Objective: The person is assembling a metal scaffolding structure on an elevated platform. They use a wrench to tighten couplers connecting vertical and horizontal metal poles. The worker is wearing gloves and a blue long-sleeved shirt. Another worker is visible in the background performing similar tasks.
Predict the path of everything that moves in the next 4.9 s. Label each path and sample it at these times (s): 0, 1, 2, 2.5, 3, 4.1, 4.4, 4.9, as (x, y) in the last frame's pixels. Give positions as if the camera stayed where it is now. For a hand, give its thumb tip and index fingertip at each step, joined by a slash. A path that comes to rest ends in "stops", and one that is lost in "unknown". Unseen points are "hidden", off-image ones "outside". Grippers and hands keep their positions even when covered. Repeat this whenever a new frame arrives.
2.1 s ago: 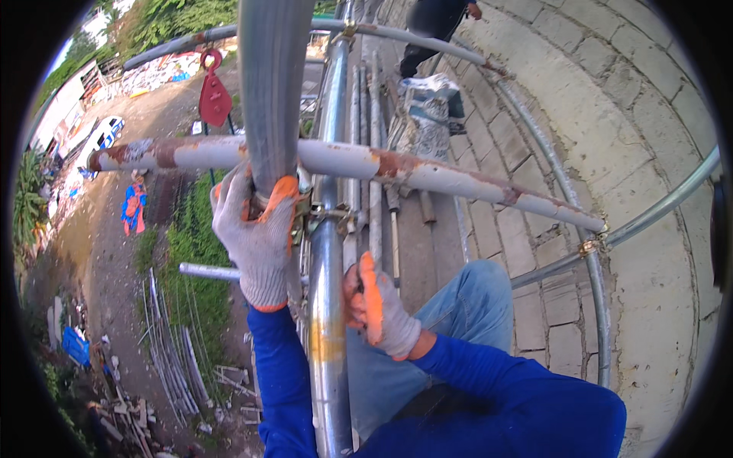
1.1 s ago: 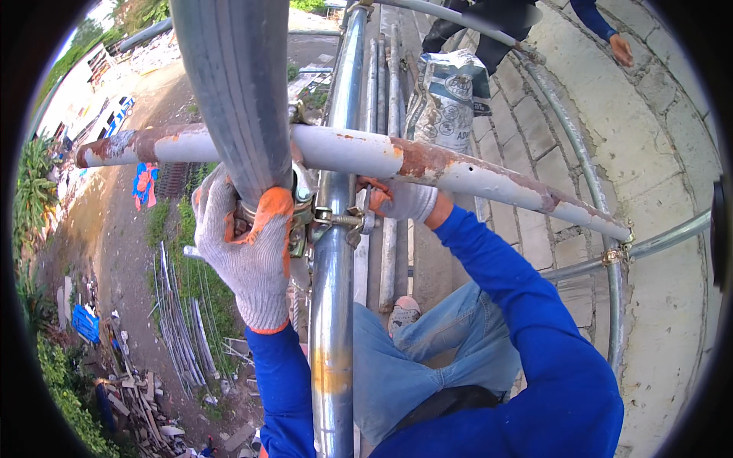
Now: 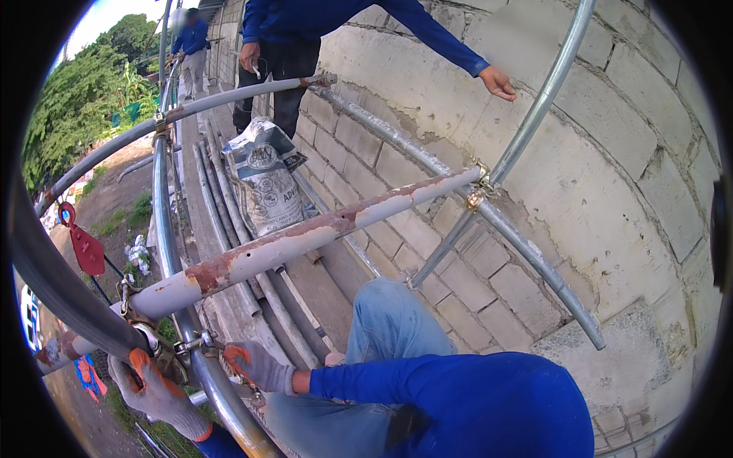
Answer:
metal ratchet wrench: (219, 346) (216, 351) (235, 205) (229, 205) (229, 217) (155, 409) (173, 373) (118, 390)
left hand: (140, 361)/(115, 348) (130, 351)/(114, 340) (140, 348)/(111, 330) (170, 393)/(151, 377) (165, 414)/(140, 397) (156, 381)/(143, 379) (158, 380)/(140, 372) (151, 389)/(135, 389)
right hand: (224, 356)/(231, 362) (225, 364)/(229, 379) (258, 216)/(269, 213) (259, 219)/(259, 211) (257, 234)/(251, 218) (125, 376)/(116, 373) (231, 364)/(186, 350) (72, 382)/(71, 380)

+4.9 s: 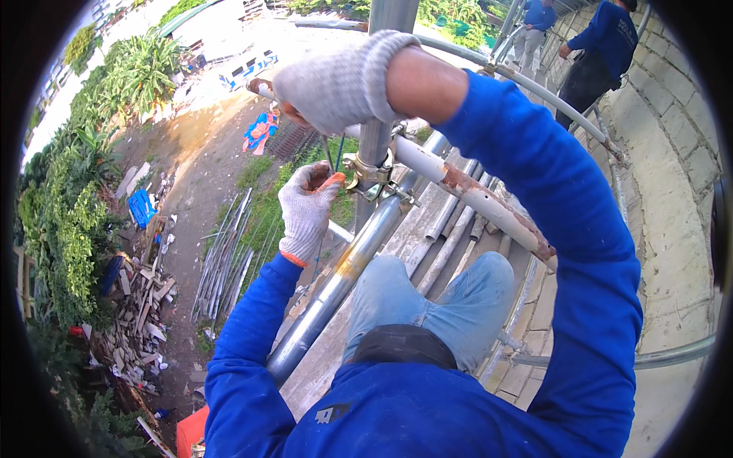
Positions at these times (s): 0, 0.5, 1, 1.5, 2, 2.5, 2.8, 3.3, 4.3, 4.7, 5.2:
metal ratchet wrench: (328, 152) (338, 164) (348, 177) (358, 189) (380, 211) (360, 202) (348, 196) (348, 182) (425, 201) (420, 232) hidden
left hand: (341, 178)/(330, 166) (302, 181)/(311, 174) (296, 183)/(311, 176) (337, 179)/(333, 166) (346, 178)/(342, 169) (361, 196)/(348, 183) (369, 195)/(361, 191) (373, 187)/(370, 185) (381, 178)/(379, 184) (381, 194)/(373, 194) (367, 217)/(365, 213)
right hand: (315, 114)/(312, 114) (232, 155)/(231, 148) (242, 151)/(239, 147) (378, 227)/(376, 205) (407, 252)/(405, 241) (351, 190)/(322, 165) (270, 154)/(278, 157) (332, 144)/(315, 134) (468, 227)/(443, 200) (447, 269)/(436, 245) (320, 148)/(303, 130)

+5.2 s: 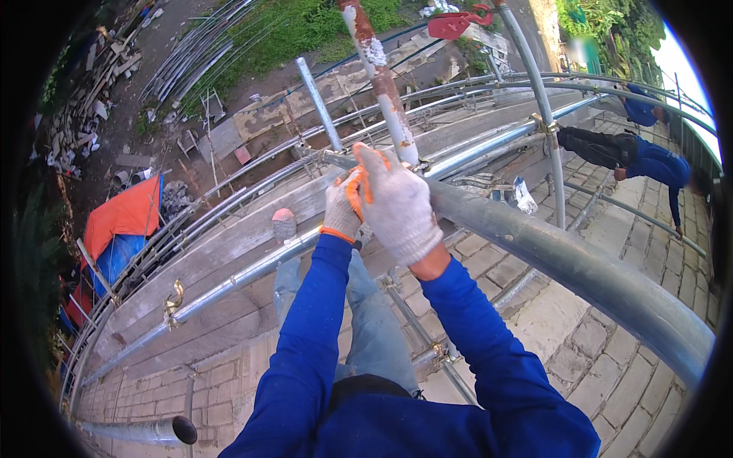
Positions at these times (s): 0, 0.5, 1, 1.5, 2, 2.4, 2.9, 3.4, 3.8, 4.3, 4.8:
metal ratchet wrench: hidden hidden hidden (368, 215) (358, 210) (349, 197) (336, 180) (348, 187) (359, 193) (374, 201) (367, 206)
left hand: (360, 180)/(360, 172) (330, 180)/(331, 171) (334, 182)/(340, 172) (354, 177)/(351, 165) (352, 178)/(347, 165) (334, 176)/(342, 173) (343, 181)/(342, 172) (354, 180)/(350, 171) (335, 168)/(340, 164) (344, 166)/(343, 163) (353, 165)/(347, 164)
right hand: (364, 179)/(362, 151) (310, 105)/(310, 108) (338, 181)/(346, 168) (374, 251)/(379, 231) (361, 250)/(365, 236) (334, 184)/(333, 156) (285, 191)/(287, 173) (303, 151)/(307, 138) (321, 154)/(321, 140) (368, 243)/(372, 217) (369, 247)/(378, 226)

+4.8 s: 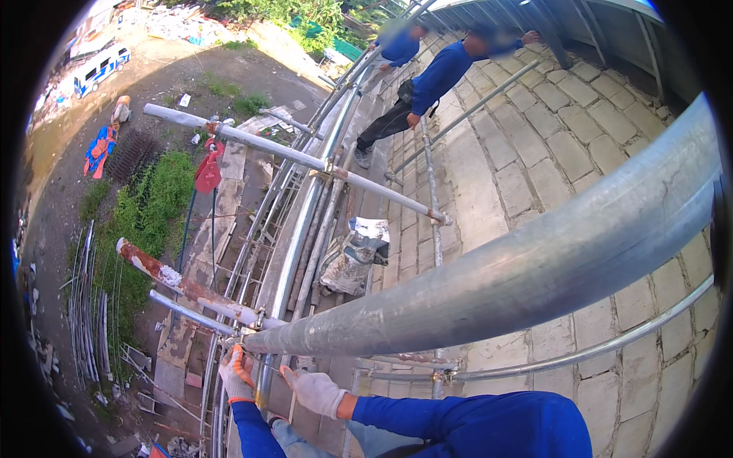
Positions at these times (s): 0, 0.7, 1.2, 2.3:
metal ratchet wrench: (267, 365) (253, 356) (259, 356) (264, 366)
right hand: (296, 386)/(287, 369) (271, 375)/(272, 374) (283, 379)/(281, 372) (287, 383)/(285, 372)

